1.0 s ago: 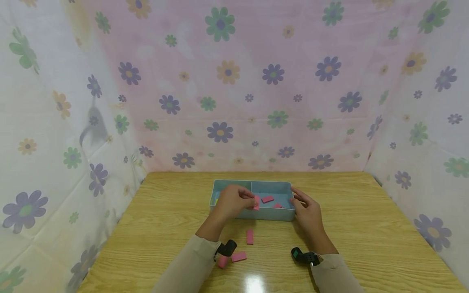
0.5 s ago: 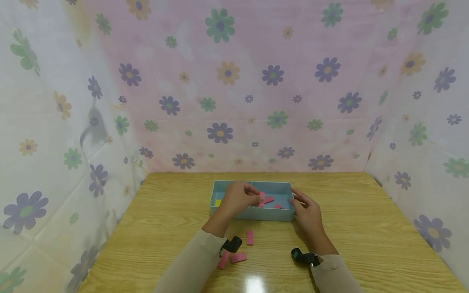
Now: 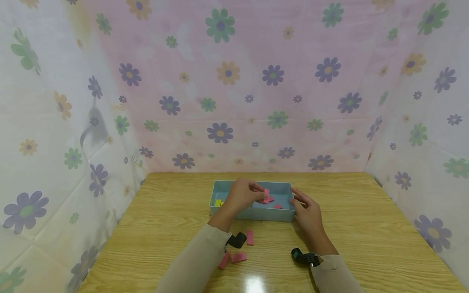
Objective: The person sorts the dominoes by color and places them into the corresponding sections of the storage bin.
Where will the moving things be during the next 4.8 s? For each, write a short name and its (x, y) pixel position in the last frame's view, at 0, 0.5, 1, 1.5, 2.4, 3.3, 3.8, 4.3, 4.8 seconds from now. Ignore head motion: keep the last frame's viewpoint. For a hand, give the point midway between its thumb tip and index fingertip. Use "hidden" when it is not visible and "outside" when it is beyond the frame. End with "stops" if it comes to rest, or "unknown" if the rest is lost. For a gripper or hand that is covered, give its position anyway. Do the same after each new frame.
pink domino: (266, 196) (270, 194) (273, 193) (275, 194) (275, 196) (280, 207) stops
left hand: (272, 195) (276, 192) (279, 192) (281, 193) (281, 194) (273, 193) (264, 197) (258, 205) (255, 217)

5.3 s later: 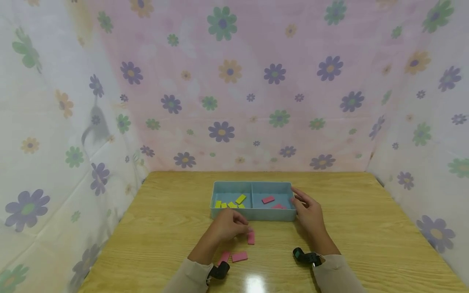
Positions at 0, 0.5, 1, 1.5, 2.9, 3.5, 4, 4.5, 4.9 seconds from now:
pink domino: (251, 237) (251, 237) (253, 237) (252, 236) (251, 236) (252, 237) (256, 234) (260, 224) (263, 220)
left hand: (254, 229) (253, 237) (257, 238) (256, 240) (256, 240) (256, 238) (260, 233) (264, 223) (265, 218)

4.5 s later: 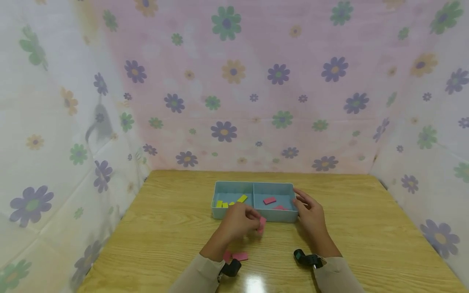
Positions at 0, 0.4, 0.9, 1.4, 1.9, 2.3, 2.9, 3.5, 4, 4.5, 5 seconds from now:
pink domino: (262, 225) (264, 221) (265, 213) (267, 203) (272, 194) (274, 193) (277, 192) (279, 195) (277, 195) (278, 196) (279, 200)
left hand: (265, 224) (267, 219) (268, 211) (272, 201) (276, 193) (278, 192) (282, 193) (284, 195) stops

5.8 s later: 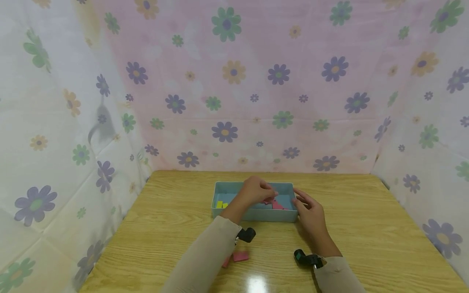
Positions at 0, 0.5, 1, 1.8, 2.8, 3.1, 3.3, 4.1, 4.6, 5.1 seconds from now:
pink domino: (227, 262) (227, 262) (227, 262) (227, 262) (231, 249) (234, 243) stops
left hand: (281, 196) (269, 202) (250, 220) (233, 250) (238, 245) (241, 239) (239, 244) stops

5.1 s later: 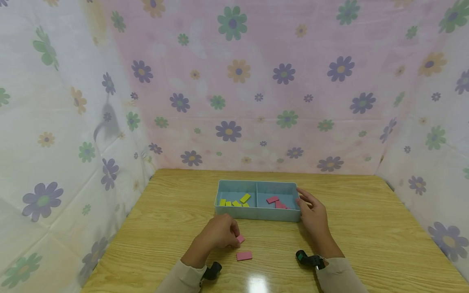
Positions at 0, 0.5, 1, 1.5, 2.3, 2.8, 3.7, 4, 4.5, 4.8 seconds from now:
pink domino: (240, 240) (242, 238) (244, 230) (249, 218) (256, 207) (265, 197) (279, 187) (283, 187) stops
left hand: (243, 245) (246, 241) (248, 229) (253, 220) (260, 206) (270, 196) (284, 184) (287, 184) (288, 186) (288, 188)

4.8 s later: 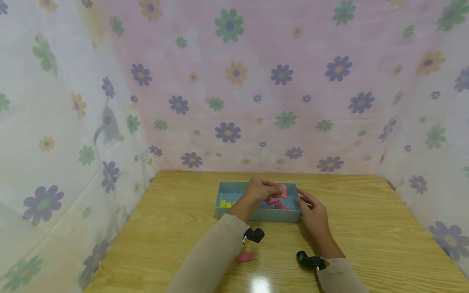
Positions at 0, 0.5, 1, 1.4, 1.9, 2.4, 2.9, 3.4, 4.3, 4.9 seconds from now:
pink domino: (284, 191) (283, 191) (283, 190) (284, 192) (286, 207) stops
left hand: (287, 189) (287, 187) (287, 187) (287, 188) (289, 188) (286, 190) (276, 198) (267, 209) (258, 242) (254, 253)

